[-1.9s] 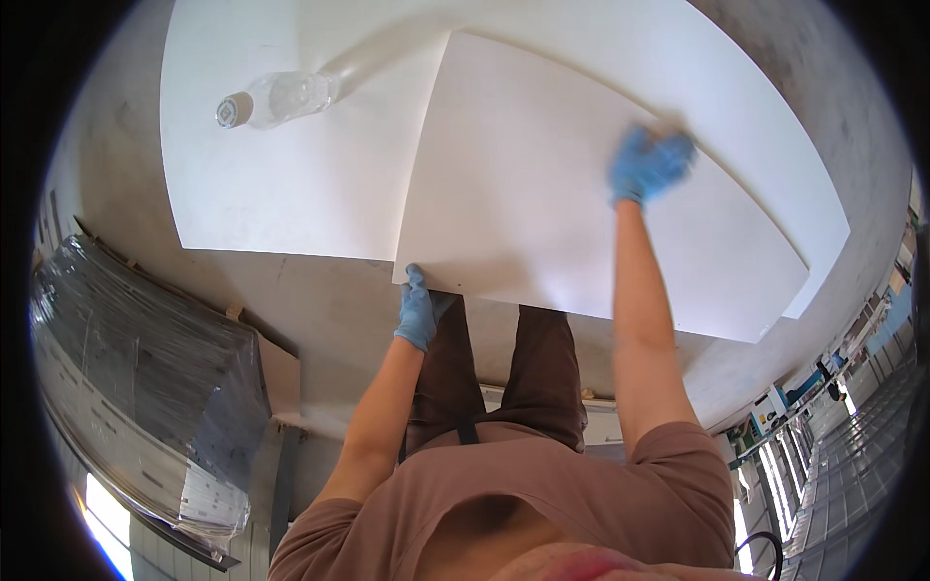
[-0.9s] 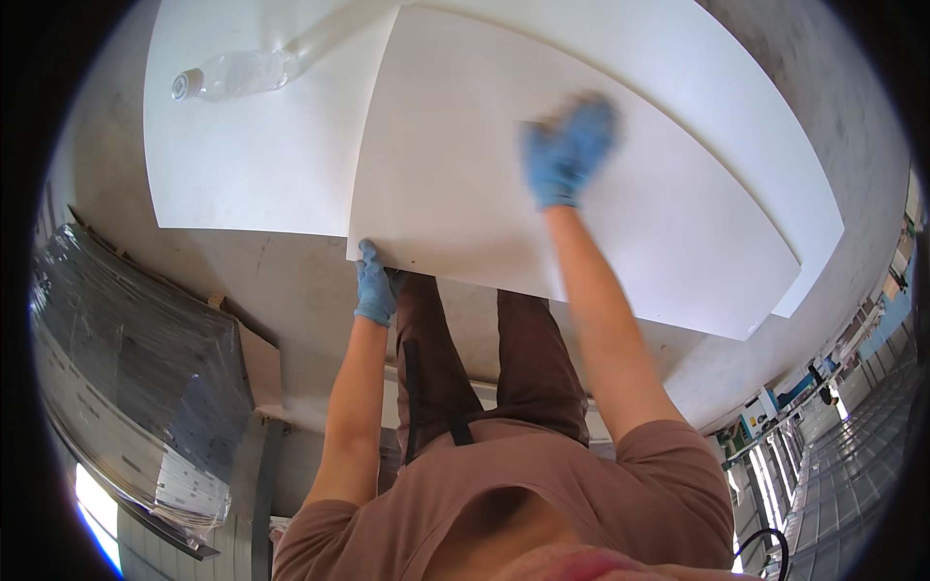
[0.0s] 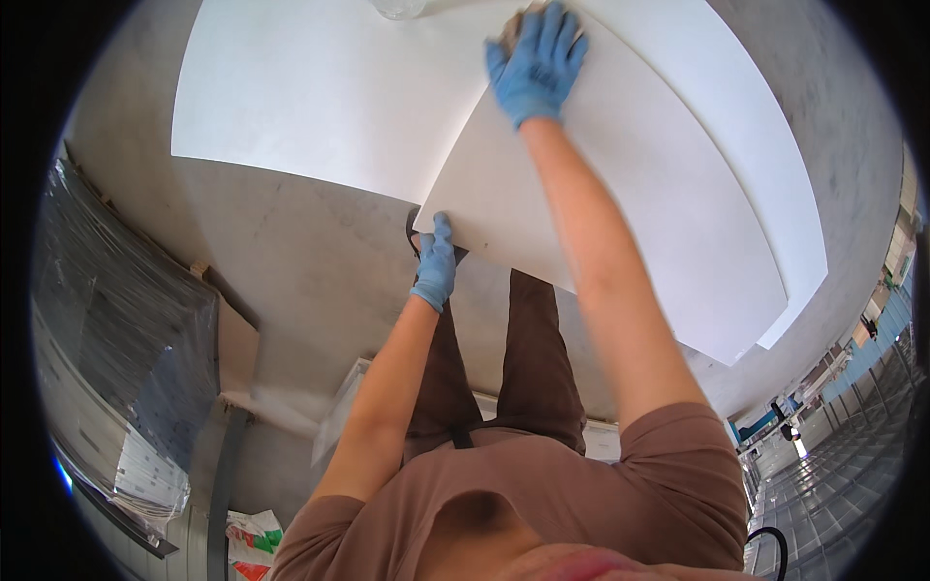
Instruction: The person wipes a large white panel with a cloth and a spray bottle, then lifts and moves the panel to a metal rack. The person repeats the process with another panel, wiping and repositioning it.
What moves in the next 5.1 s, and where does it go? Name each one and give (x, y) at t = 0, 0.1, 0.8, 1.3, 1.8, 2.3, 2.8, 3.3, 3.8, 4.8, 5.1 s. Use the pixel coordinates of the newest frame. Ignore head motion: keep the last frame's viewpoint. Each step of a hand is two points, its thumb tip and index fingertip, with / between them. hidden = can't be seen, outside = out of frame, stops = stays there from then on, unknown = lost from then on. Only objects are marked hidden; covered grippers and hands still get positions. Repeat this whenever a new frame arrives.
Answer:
beige cloth: (532, 32) (447, 130) (426, 188) (625, 264) (600, 176) (557, 150) (699, 195) (535, 88) (688, 295) (587, 237) (642, 214)
left hand: (433, 214)/(445, 213) (408, 214)/(442, 208) (371, 266)/(401, 262) (372, 257)/(393, 260) (395, 222)/(410, 219) (412, 216)/(411, 208) (401, 212)/(403, 207) (401, 210)/(400, 204) (396, 205)/(393, 199) (366, 191)/(372, 189) (371, 171)/(335, 162)
right hand: (483, 52)/(521, 20) (416, 168)/(435, 124) (396, 222)/(407, 182) (616, 252)/(632, 245) (569, 190)/(588, 170) (498, 164)/(535, 131) (681, 189)/(707, 184) (471, 118)/(513, 83) (690, 277)/(706, 287) (542, 244)/(582, 221) (610, 215)/(639, 203)

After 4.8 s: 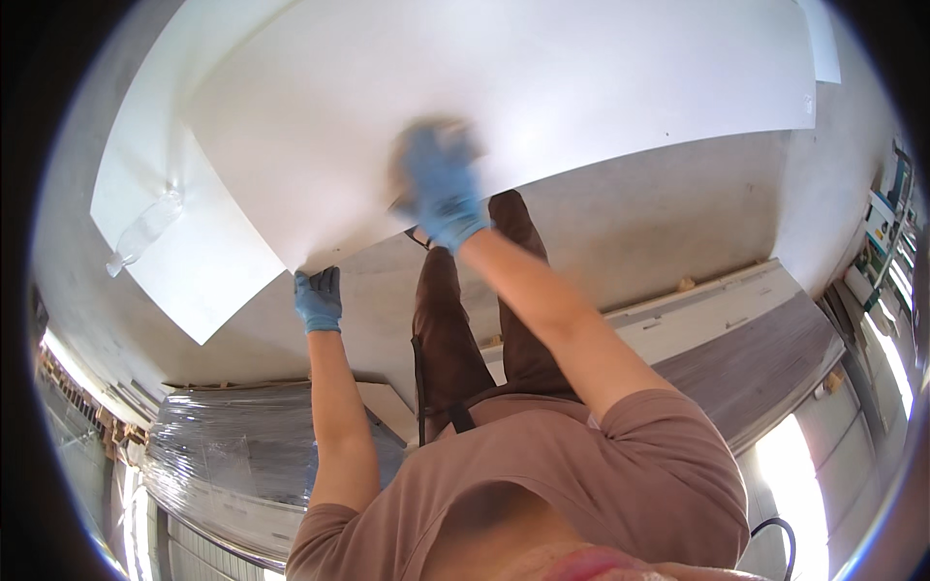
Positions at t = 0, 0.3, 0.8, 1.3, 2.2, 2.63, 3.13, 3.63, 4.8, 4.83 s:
beige cloth: (432, 153) (452, 78) (322, 133) outside (749, 6) (730, 22) (652, 2) outside outside outside
clear plastic bottle: (148, 229) (148, 229) (148, 229) (139, 222) (585, 1) (657, 80) (610, 71) outside hidden hidden
left hand: (297, 273)/(306, 264) (272, 270)/(262, 279) (160, 210)/(143, 250) (144, 203)/(134, 217) (610, 23)/outside (683, 72)/(650, 77) (640, 72)/(600, 61) outside outside outside
right hand: (397, 201)/(406, 150) (426, 115)/(433, 76) (313, 194)/(301, 149) outside (735, 2)/outside (756, 26)/(737, 12) (625, 16)/outside (508, 19)/outside outside outside

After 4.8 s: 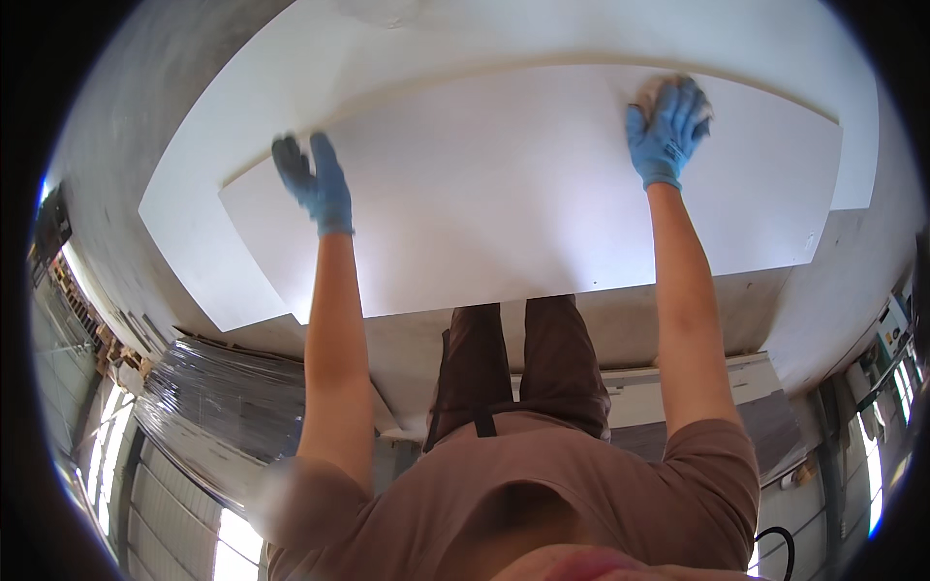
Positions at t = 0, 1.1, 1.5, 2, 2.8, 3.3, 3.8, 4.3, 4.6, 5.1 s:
beige cloth: (673, 105) (597, 141) (648, 92) (589, 66) (622, 54) (748, 116) (742, 111) (773, 122) (657, 80) (748, 100)
left hand: (322, 135)/(281, 140) (354, 224)/(311, 232) (519, 120)/(440, 107) (522, 138)/(426, 114) (523, 141)/(425, 116) (528, 141)/(433, 118) (529, 142)/(436, 118) (525, 145)/(432, 121) (528, 144)/(434, 121) (542, 140)/(445, 117)
right hand: (617, 97)/(656, 74) (551, 163)/(583, 130) (613, 123)/(629, 91) (563, 117)/(577, 65) (592, 96)/(612, 54) (722, 116)/(754, 104) (753, 126)/(754, 117) (758, 132)/(779, 122) (625, 118)/(653, 80) (711, 108)/(733, 90)

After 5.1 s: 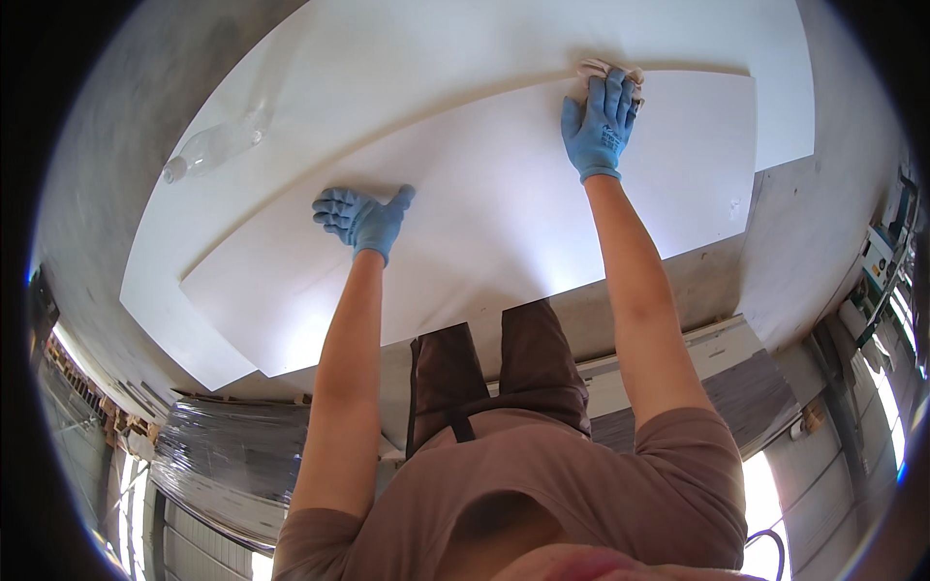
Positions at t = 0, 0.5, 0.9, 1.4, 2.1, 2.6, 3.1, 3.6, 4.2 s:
beige cloth: (609, 84) (512, 110) (467, 108) (581, 146) (589, 171) (599, 170) (600, 61) (607, 51) (456, 103)
clear plastic bottle: (217, 147) (217, 147) (211, 146) (508, 203) (538, 244) (546, 239) (420, 112) (315, 33) (314, 42)
left hand: (409, 190)/(324, 194) (277, 150)/(218, 185) (239, 123)/(203, 134) (506, 227)/(494, 191) (548, 239)/(529, 243) (541, 266)/(536, 220) (448, 135)/(418, 86) (353, 30)/(303, 19) (368, 76)/(298, 81)
right hand: (568, 107)/(589, 79) (476, 141)/(491, 105) (453, 123)/(452, 106) (619, 127)/(581, 98) (641, 158)/(579, 131) (659, 158)/(604, 125) (554, 66)/(587, 42) (557, 70)/(577, 42) (430, 159)/(432, 110)

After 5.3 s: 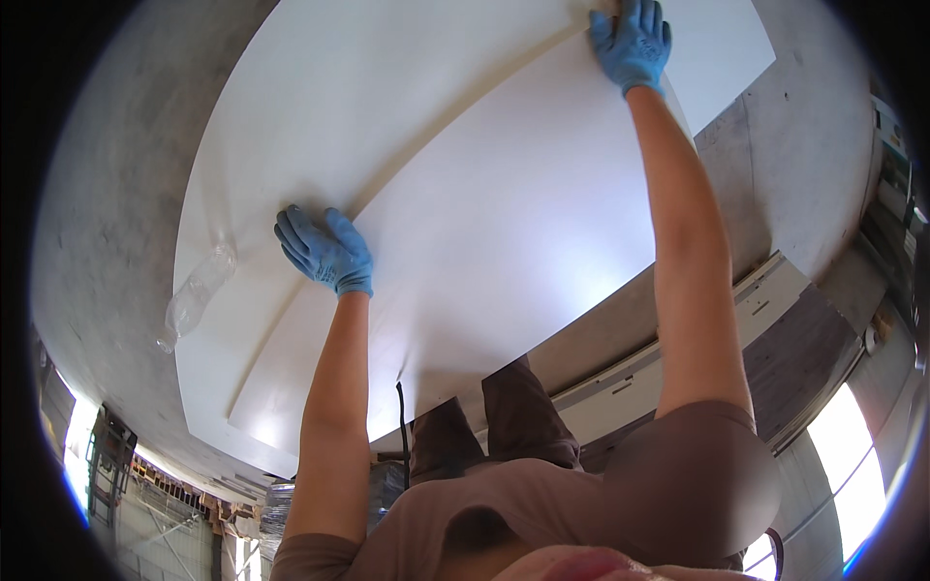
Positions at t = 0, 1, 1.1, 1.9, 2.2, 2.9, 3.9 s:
beige cloth: (625, 17) (649, 80) (630, 56) (679, 216) (553, 303) (535, 236) (646, 76)
right hand: (593, 21)/outside (648, 103)/(687, 98) (608, 70)/(654, 55) (654, 215)/(685, 205) (516, 310)/(550, 282) (501, 246)/(525, 209) (595, 59)/(633, 37)

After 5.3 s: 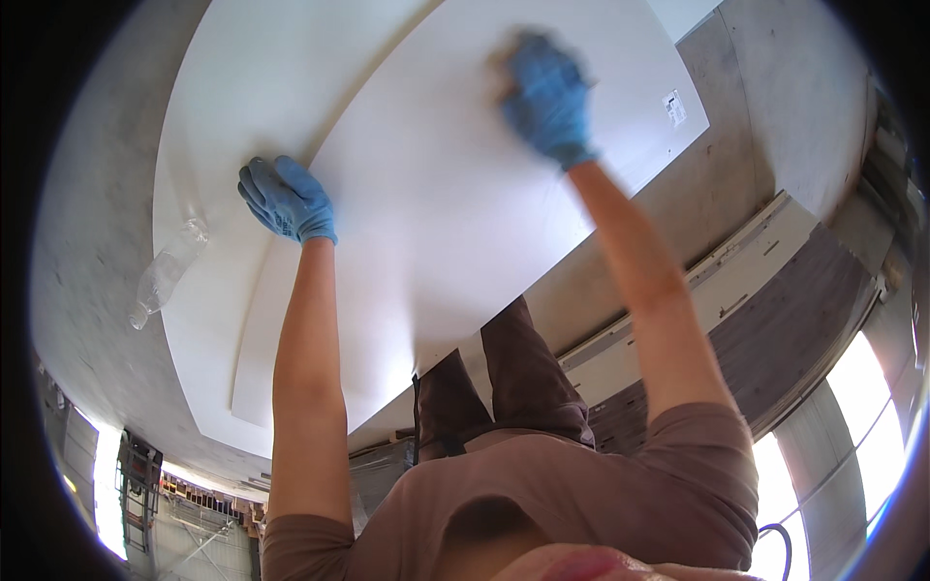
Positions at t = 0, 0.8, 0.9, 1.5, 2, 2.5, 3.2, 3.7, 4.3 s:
beige cloth: (538, 68) (649, 145) (695, 121) (395, 355) (581, 135) (374, 371) (370, 377) (439, 219) (574, 183)
left hand: (284, 157)/(264, 160) (280, 151)/(265, 163) (282, 149)/(268, 164) (294, 147)/(255, 149) (311, 400)/(293, 398) (340, 420)/(328, 415) (378, 427)/(374, 426) (378, 410)/(384, 405) (364, 398)/(384, 393)
right hand: (511, 94)/(508, 66) (626, 145)/(649, 131) (670, 115)/(696, 108) (393, 379)/(384, 364) (537, 130)/(565, 105) (386, 391)/(368, 384) (390, 398)/(365, 390) (416, 239)/(417, 218) (550, 183)/(573, 167)

